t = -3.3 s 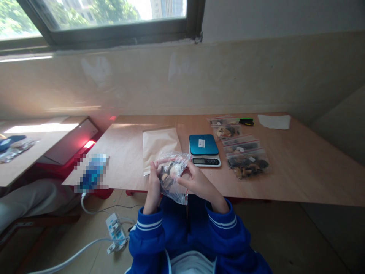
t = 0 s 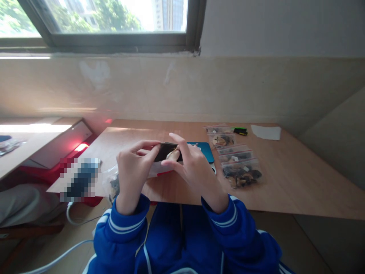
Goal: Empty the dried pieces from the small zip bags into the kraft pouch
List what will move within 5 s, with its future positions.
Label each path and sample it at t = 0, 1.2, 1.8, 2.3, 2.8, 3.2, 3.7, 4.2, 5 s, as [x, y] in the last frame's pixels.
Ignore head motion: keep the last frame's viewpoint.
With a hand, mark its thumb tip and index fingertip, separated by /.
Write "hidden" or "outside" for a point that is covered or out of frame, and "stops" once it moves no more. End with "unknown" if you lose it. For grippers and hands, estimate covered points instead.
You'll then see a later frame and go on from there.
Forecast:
clear zip bag with red seal: [112, 183] [112, 183] [122, 176] [120, 180] [121, 178] [130, 186] [148, 178] [152, 179] [155, 178]
kraft pouch with red label: [163, 158] [160, 144] stops
brown dried pieces: hidden hidden hidden hidden hidden hidden [159, 183] [166, 181] [162, 122]
left hand: [159, 146]/[159, 145] [126, 135]/[145, 132] [119, 164]/[116, 161] [118, 178]/[114, 180] [113, 176]/[113, 176] [125, 176]/[126, 176] [138, 175]/[142, 174] stops
right hand: [161, 162]/[165, 138] [187, 130]/[188, 125] [196, 155]/[201, 147] [171, 166]/[167, 168] [154, 175]/[148, 175] [146, 186]/[133, 179] [156, 189]/[152, 175] [163, 186]/[160, 175] [160, 123]/[155, 118]

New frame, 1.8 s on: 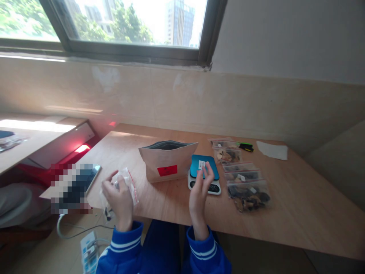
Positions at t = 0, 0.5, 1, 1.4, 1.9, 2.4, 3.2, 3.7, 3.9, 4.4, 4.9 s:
clear zip bag with red seal: [123, 190] [119, 191] [121, 190] [131, 205] [151, 196] [155, 196] [157, 195] [156, 194] [155, 193] [153, 192] [151, 195]
brown dried pieces: hidden hidden hidden hidden [161, 200] [169, 199] [171, 137] hidden hidden hidden hidden
left hand: [120, 175]/[117, 171] [116, 188]/[112, 190] [112, 187]/[111, 185] [125, 189]/[126, 188] [139, 190]/[143, 188] [142, 189]/[146, 188] [142, 188]/[146, 188] [139, 188]/[144, 187] [139, 188]/[143, 187] [142, 188]/[144, 187] [137, 191]/[142, 190]
right hand: [202, 172]/[208, 163] [175, 182]/[171, 185] [156, 191]/[150, 190] [149, 206]/[135, 197] [157, 207]/[154, 190] [165, 205]/[163, 192] [169, 138]/[164, 132] [169, 141]/[161, 139] [171, 145]/[160, 133] [168, 187]/[154, 187] [165, 198]/[154, 191]

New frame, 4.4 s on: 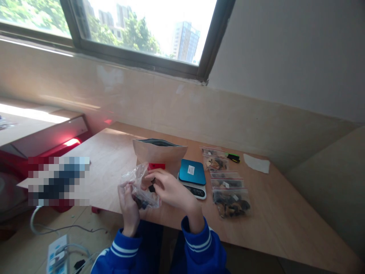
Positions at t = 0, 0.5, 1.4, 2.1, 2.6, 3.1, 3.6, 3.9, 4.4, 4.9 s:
clear zip bag with red seal: [140, 189] [138, 191] [142, 190] [144, 189] [146, 188] [150, 188] [151, 192] [153, 195] [154, 196] [150, 194]
small dark dried pieces: [152, 188] [154, 189] [162, 186] [169, 142] hidden hidden hidden hidden hidden hidden
brown dried pieces: hidden hidden hidden hidden hidden hidden [153, 206] [156, 207] [159, 207] [160, 194]
left hand: [130, 184]/[132, 184] [125, 187]/[130, 186] [125, 185]/[129, 185] [129, 184]/[131, 184] [131, 183]/[134, 182] [141, 182]/[144, 177] [139, 180]/[146, 178] [141, 181]/[150, 182] [142, 179]/[152, 178] [136, 179]/[145, 177]
right hand: [156, 185]/[143, 183] [151, 196]/[141, 188] [157, 186]/[151, 187] [165, 140]/[155, 141] [165, 173]/[156, 175] [151, 206]/[143, 202] [152, 209]/[141, 204] [148, 214]/[142, 204] [148, 216]/[143, 210] [155, 198]/[152, 189]

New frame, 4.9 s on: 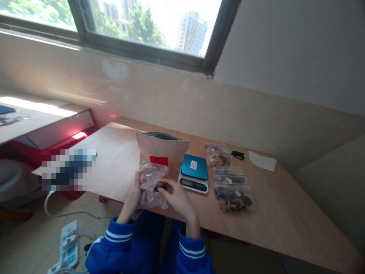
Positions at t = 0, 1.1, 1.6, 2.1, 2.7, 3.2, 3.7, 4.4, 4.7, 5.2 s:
clear zip bag with red seal: [153, 186] [151, 184] [151, 184] [151, 184] [150, 184] [148, 184] [130, 186] [122, 180] [121, 181] [123, 161]
clear zip bag with red seal: [234, 197] [234, 197] [234, 197] [234, 197] [234, 197] [234, 197] [234, 197] [234, 197] [238, 194] [248, 198]
thin tan dried piece: hidden hidden hidden hidden hidden [157, 188] [168, 136] hidden hidden hidden
left hand: [139, 171]/[149, 170] [135, 169]/[145, 167] [136, 170]/[146, 168] [135, 170]/[146, 167] [137, 171]/[148, 168] [136, 170]/[146, 167] [121, 171]/[125, 167] [134, 189]/[124, 176] [134, 188]/[131, 176] [130, 161]/[129, 154]
right hand: [158, 190]/[155, 181] [168, 137]/[159, 131] [167, 139]/[161, 129] [170, 154]/[162, 157] [144, 194]/[134, 191] [149, 190]/[145, 188] [173, 135]/[170, 135] [212, 181]/[217, 176] [216, 188]/[223, 181] [245, 198]/[243, 191]

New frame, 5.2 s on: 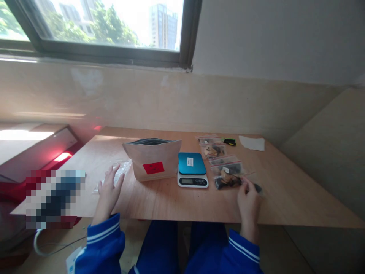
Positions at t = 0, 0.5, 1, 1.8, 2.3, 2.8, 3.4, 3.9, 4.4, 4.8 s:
clear zip bag with red seal: [246, 185] [190, 187] [167, 196] [161, 195] [188, 191] [175, 187] [170, 192] [167, 191] [160, 190] [152, 185]
left hand: [123, 173]/[121, 167] [168, 186]/[180, 191] [162, 186]/[162, 190] [164, 189]/[160, 201] [158, 189]/[166, 198] [155, 182]/[167, 181] [150, 188]/[157, 181] [149, 184]/[157, 181] [146, 182]/[152, 190] [140, 183]/[149, 184]
right hand: [244, 183]/[241, 176] [195, 184]/[184, 179] [174, 209]/[166, 191] [164, 193]/[166, 200] [198, 174]/[196, 177] [185, 175]/[192, 168] [162, 193]/[161, 178] [159, 196]/[160, 185] [162, 192]/[164, 183] [166, 189]/[169, 178]

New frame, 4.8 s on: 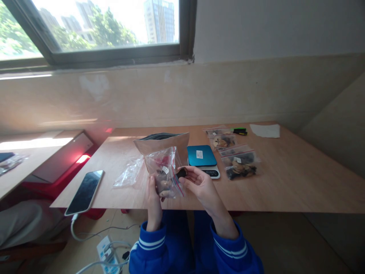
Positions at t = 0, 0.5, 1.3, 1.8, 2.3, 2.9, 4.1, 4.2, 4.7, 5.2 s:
clear zip bag with red seal: [165, 174] [164, 173] [134, 176] [132, 177] [135, 176] [155, 184] [142, 181] [142, 182] [142, 181] [152, 187]
dark round dried slices: [182, 173] [182, 169] [167, 125] [165, 132] hidden hidden hidden hidden hidden hidden
left hand: [153, 176]/[161, 177] [150, 178]/[157, 177] [121, 184]/[130, 180] [120, 185]/[129, 181] [122, 184]/[132, 180] [134, 182]/[146, 179] [120, 183]/[136, 181] [120, 183]/[135, 181] [123, 185]/[136, 181] [133, 181]/[140, 180]
right hand: [178, 179]/[180, 170] [179, 173]/[182, 164] [165, 126]/[169, 120] [165, 135]/[161, 129] [168, 144]/[158, 141] [149, 195]/[141, 186] [167, 131]/[164, 125] [163, 133]/[157, 129] [162, 173]/[155, 180] [149, 205]/[139, 197]

